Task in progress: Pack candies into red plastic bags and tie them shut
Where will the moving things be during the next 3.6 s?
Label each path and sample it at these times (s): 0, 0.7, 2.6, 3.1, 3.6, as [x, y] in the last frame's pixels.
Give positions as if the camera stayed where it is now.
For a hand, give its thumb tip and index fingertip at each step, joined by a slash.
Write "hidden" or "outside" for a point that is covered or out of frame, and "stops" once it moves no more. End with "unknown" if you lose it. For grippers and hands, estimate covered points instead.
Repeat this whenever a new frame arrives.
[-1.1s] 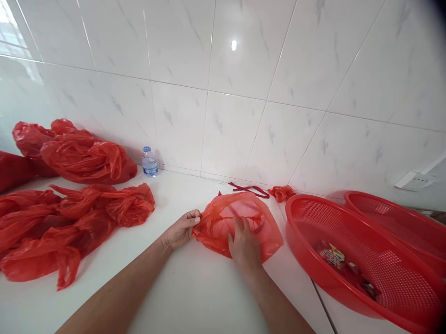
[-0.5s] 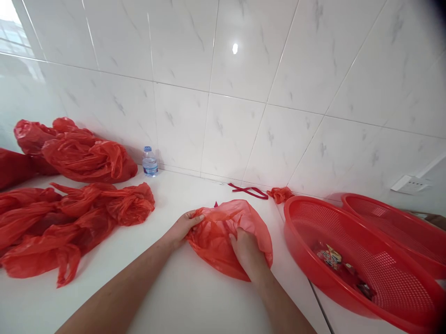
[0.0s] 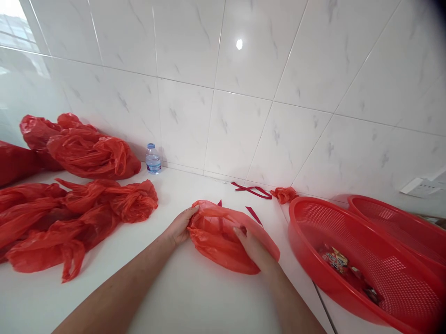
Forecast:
handful of wrapped candies: [337, 260] [337, 260] [337, 260] [337, 260] [321, 233]
right hand: [238, 228]/[236, 234] [251, 231]/[243, 225] [344, 263]/[344, 249] unknown

